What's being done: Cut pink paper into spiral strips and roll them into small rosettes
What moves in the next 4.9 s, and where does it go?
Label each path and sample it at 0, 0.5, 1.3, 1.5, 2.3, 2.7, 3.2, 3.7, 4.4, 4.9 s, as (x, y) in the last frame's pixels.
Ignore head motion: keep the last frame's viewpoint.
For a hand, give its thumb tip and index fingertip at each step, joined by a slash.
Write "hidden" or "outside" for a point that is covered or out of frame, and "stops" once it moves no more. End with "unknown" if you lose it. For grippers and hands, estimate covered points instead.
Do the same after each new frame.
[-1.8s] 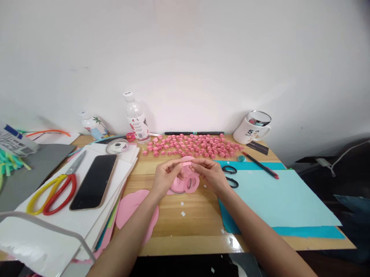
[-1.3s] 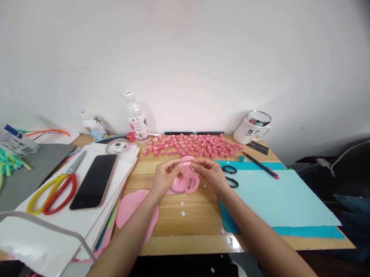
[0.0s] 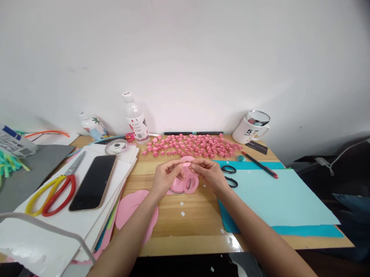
pink paper spiral strip (rosette): (188, 172) (188, 173) (188, 173) (188, 173) (188, 172) (188, 172) (188, 172) (190, 172) (191, 171) (206, 175)
pink spiral-cut paper layers: (186, 175) (186, 176) (187, 176) (187, 176) (187, 175) (187, 176) (187, 176) (187, 175) (188, 169) (189, 167)
right hand: (192, 167)/(192, 163) (192, 166)/(192, 163) (192, 167)/(192, 163) (191, 167)/(192, 165) (193, 165)/(193, 161) (192, 166)/(191, 163) (193, 166)/(192, 162) (193, 165)/(191, 163) (196, 162)/(197, 162) (220, 153)/(219, 151)

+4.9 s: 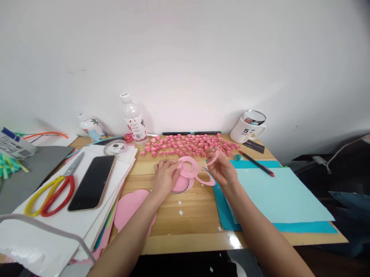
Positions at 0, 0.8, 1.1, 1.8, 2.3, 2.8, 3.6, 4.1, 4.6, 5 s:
pink paper spiral strip (rosette): (203, 174) (190, 171) stops
pink spiral-cut paper layers: (187, 167) (194, 177) stops
left hand: (180, 170)/(182, 163) (176, 162)/(181, 164) (183, 166)/(186, 174) (185, 167)/(188, 171) (186, 167)/(188, 177) (186, 167)/(187, 177) (184, 166)/(185, 171) (185, 166)/(186, 170) stops
right hand: (216, 152)/(216, 150) (194, 161)/(196, 159) (188, 167)/(188, 164) (188, 166)/(187, 164) (188, 167)/(190, 165) (189, 166)/(189, 165) (188, 167)/(188, 165) (188, 167)/(190, 166) (189, 167)/(191, 165) (190, 165)/(190, 162)

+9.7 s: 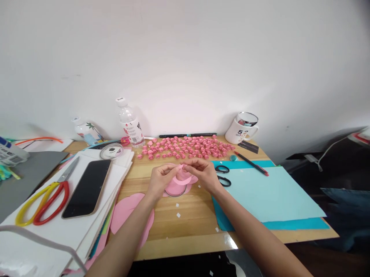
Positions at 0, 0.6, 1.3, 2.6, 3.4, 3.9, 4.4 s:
right hand: (185, 168)/(186, 166) (183, 173)/(186, 169) (182, 174)/(187, 170) (186, 167)/(189, 161) (185, 169)/(187, 167) (179, 176)/(176, 177) (179, 175)/(175, 176)

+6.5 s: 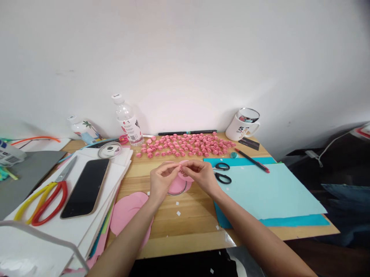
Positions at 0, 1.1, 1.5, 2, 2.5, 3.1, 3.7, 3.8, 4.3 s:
pink paper spiral strip (rosette): (180, 167) (177, 169) (179, 168) (179, 167) (178, 166) (173, 163) (165, 160) (166, 160) (162, 162)
thin white tape roll: (177, 184) (177, 184) (177, 184) (177, 184) (177, 184) (177, 184) (175, 179) (174, 176) (168, 173)
left hand: (181, 169)/(181, 165) (180, 170)/(180, 163) (181, 169)/(178, 161) (180, 170)/(180, 162) (179, 168)/(180, 163) (173, 165)/(174, 158) (167, 164)/(167, 154) (167, 164)/(166, 154) (162, 168)/(162, 158)
right hand: (181, 169)/(181, 168) (181, 173)/(180, 174) (182, 169)/(182, 170) (182, 170)/(182, 171) (180, 171)/(181, 171) (182, 186)/(178, 181) (178, 180)/(176, 173) (178, 176)/(177, 170) (172, 176)/(169, 173)

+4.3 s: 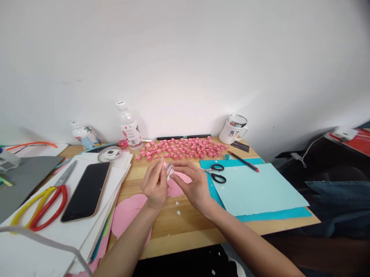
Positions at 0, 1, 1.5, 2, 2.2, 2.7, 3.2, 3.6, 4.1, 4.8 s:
pink paper spiral strip (rosette): (164, 162) (162, 162) (162, 162) (163, 162) (163, 162) (172, 165) (179, 168) (176, 165) stops
thin white tape roll: (169, 172) (169, 173) (170, 173) (171, 173) (171, 173) (175, 176) (175, 186) stops
black-handled scissors: (214, 172) (196, 178) (185, 182) (186, 183) (188, 183) (212, 172) (217, 177) (204, 176) stops
small piece of white tape: hidden hidden hidden hidden hidden (200, 167) (205, 174) (204, 174) (203, 175) (180, 168)
left hand: (164, 169)/(164, 159) (161, 167)/(161, 158) (162, 168)/(162, 157) (163, 168)/(163, 158) (163, 168)/(163, 158) (170, 170)/(173, 160) (179, 172)/(184, 166) (177, 166)/(178, 162) (176, 166)/(176, 161) (180, 167)/(179, 163)

